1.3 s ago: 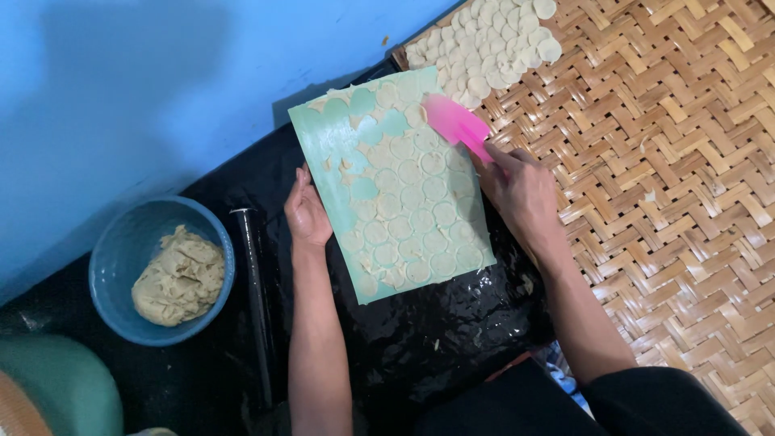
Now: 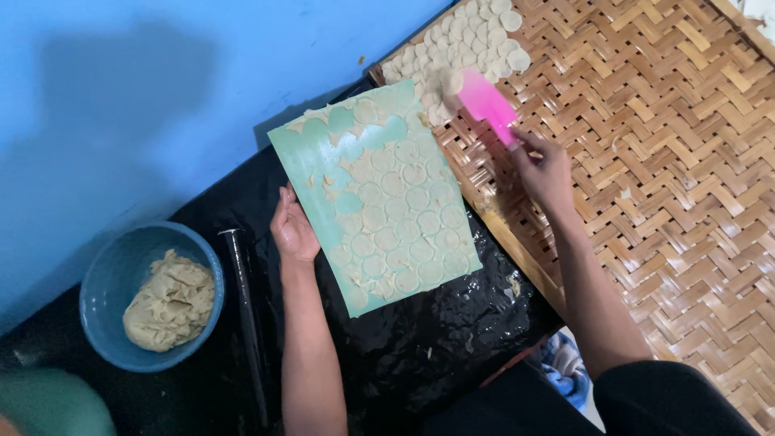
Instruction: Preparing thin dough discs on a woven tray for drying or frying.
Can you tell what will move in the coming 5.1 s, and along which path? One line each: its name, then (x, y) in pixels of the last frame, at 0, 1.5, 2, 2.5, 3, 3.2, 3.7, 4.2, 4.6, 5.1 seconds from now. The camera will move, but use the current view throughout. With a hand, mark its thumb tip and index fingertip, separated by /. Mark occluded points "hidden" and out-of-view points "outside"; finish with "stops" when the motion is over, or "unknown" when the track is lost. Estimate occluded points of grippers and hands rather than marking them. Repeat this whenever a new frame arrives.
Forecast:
pink spatula: (488, 104) (445, 136) (412, 124) (408, 128) (404, 131) (404, 130) (400, 130) (410, 132) (404, 132) (395, 136)
left hand: (280, 189)/(303, 171) (282, 186)/(303, 169) (283, 188)/(304, 171) (293, 185)/(307, 168) stops
right hand: (511, 148)/(510, 130) (474, 182)/(474, 158) (443, 171)/(438, 146) (443, 168)/(434, 144) (438, 169)/(433, 151) (441, 168)/(433, 152) (438, 170)/(430, 154) (444, 174)/(434, 148) (438, 173)/(431, 154) (434, 174)/(425, 157)

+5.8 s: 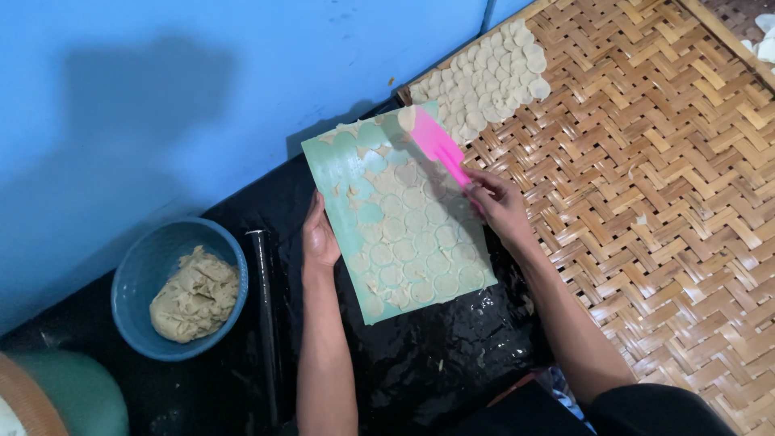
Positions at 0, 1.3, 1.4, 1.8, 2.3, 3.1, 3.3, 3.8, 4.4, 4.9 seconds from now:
pink spatula: (438, 143) (533, 114) (475, 153) (456, 143) (440, 153) (423, 162) (426, 164) (424, 164) (424, 164) (452, 150)
right hand: (470, 189)/(463, 173) (545, 169)/(548, 145) (505, 200)/(501, 176) (481, 194)/(478, 167) (465, 201)/(461, 174) (465, 214)/(449, 181) (465, 212)/(453, 183) (465, 214)/(448, 183) (465, 217)/(446, 182) (480, 202)/(475, 173)

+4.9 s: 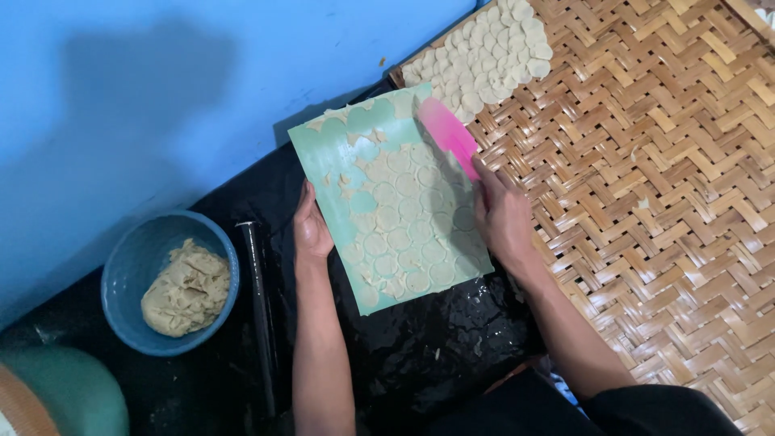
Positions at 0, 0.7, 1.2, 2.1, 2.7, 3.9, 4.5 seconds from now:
pink spatula: (451, 134) (444, 122) (444, 124) (441, 121) (433, 131) (590, 87) (587, 99)
thin dough disc: (403, 104) (403, 104) (403, 104) (403, 106) (401, 111) (564, 59) (562, 67)
right hand: (480, 189)/(475, 159) (470, 165)/(467, 143) (471, 164)/(468, 143) (470, 167)/(464, 142) (466, 170)/(460, 150) (599, 137)/(608, 111) (598, 143)/(604, 120)

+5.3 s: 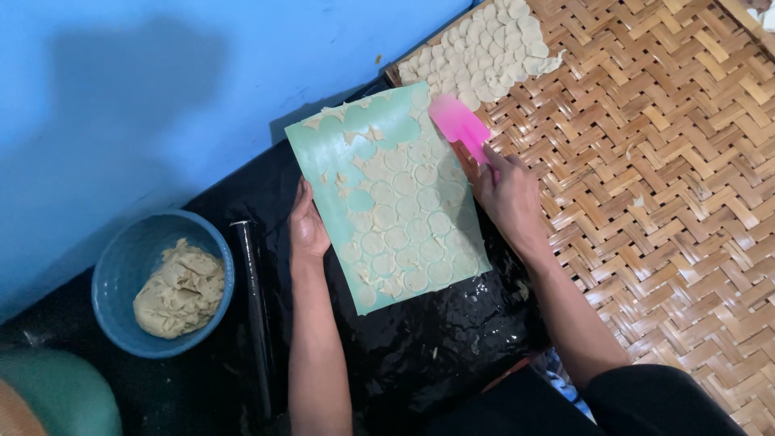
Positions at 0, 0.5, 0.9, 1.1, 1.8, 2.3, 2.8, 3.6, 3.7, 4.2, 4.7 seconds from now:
pink spatula: (461, 127) (451, 123) (478, 102) (551, 81) (556, 8) (581, 4) (488, 137) (440, 103) (408, 93) (413, 68) (273, 200)
green plastic sheet: (389, 199) (390, 199) (390, 199) (388, 197) (386, 200) (386, 199) (389, 196) (377, 218) (380, 218) (373, 217) (388, 216)
thin dough disc: (420, 99) (423, 99) (453, 70) (530, 48) outside hidden hidden hidden hidden hidden hidden
left hand: (305, 180)/(316, 164) (306, 184)/(316, 167) (305, 183)/(317, 167) (307, 181)/(317, 162) (306, 184)/(314, 164) (304, 183)/(314, 163) (307, 181)/(319, 165) (294, 211)/(299, 195) (294, 214)/(300, 198) (283, 217)/(292, 198) (302, 219)/(303, 204)
right hand: (484, 168)/(487, 147) (477, 164)/(476, 147) (500, 157)/(495, 141) (562, 138)/(565, 118) (572, 39)/(574, 27) (595, 37)/(597, 18) (512, 181)/(514, 162) (452, 156)/(464, 158) (424, 141)/(433, 138) (416, 129)/(427, 137) (318, 240)/(320, 227)

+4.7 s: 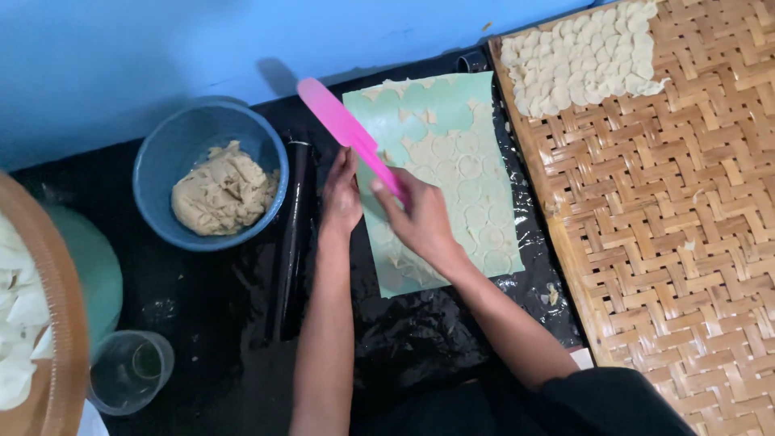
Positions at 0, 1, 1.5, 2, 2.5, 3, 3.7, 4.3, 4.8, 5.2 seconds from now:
pink spatula: (346, 130) (506, 147) (503, 141) (526, 133) (673, 68) (668, 39) (701, 33) (526, 165) (518, 165) (515, 164)
green plastic sheet: (436, 184) (426, 188) (426, 185) (426, 188) (426, 184) (423, 188) stops
thin dough disc: (481, 116) (481, 116) (481, 113) (512, 95) (666, 32) (659, 10) hidden hidden hidden hidden
right hand: (378, 184)/(381, 172) (521, 187)/(526, 175) (520, 187)/(524, 176) (543, 188)/(543, 175) (672, 117)/(680, 109) (675, 77)/(682, 73) (699, 76)/(704, 65) (546, 207)/(550, 192) (539, 202)/(541, 189) (537, 203)/(538, 187)

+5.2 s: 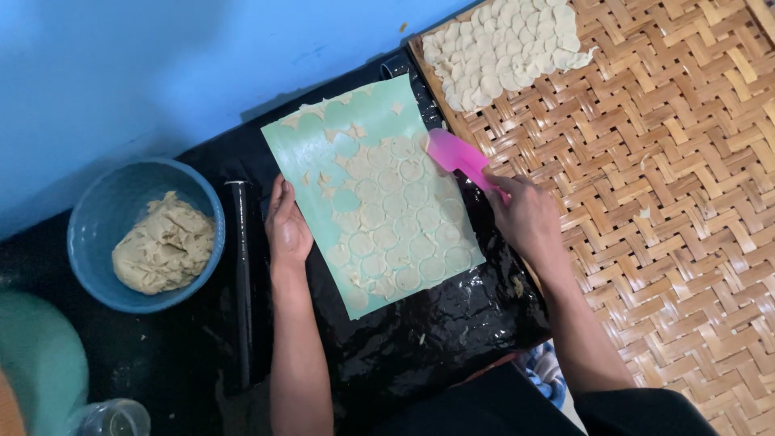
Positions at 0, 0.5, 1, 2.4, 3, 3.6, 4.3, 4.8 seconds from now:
pink spatula: (461, 157) (458, 151) (548, 81) (517, 76) (452, 156) (455, 157) (459, 136) (623, 11)
thin dough disc: (423, 143) (423, 132) (526, 45) hidden hidden hidden hidden hidden
thin dough disc: hidden hidden hidden (403, 146) (403, 146) (403, 146) (423, 116) outside
right hand: (490, 194)/(490, 177) (495, 194)/(492, 181) (566, 137)/(568, 122) (546, 131)/(547, 116) (486, 193)/(485, 176) (489, 191)/(488, 174) (498, 183)/(495, 174) (632, 59)/(638, 54)

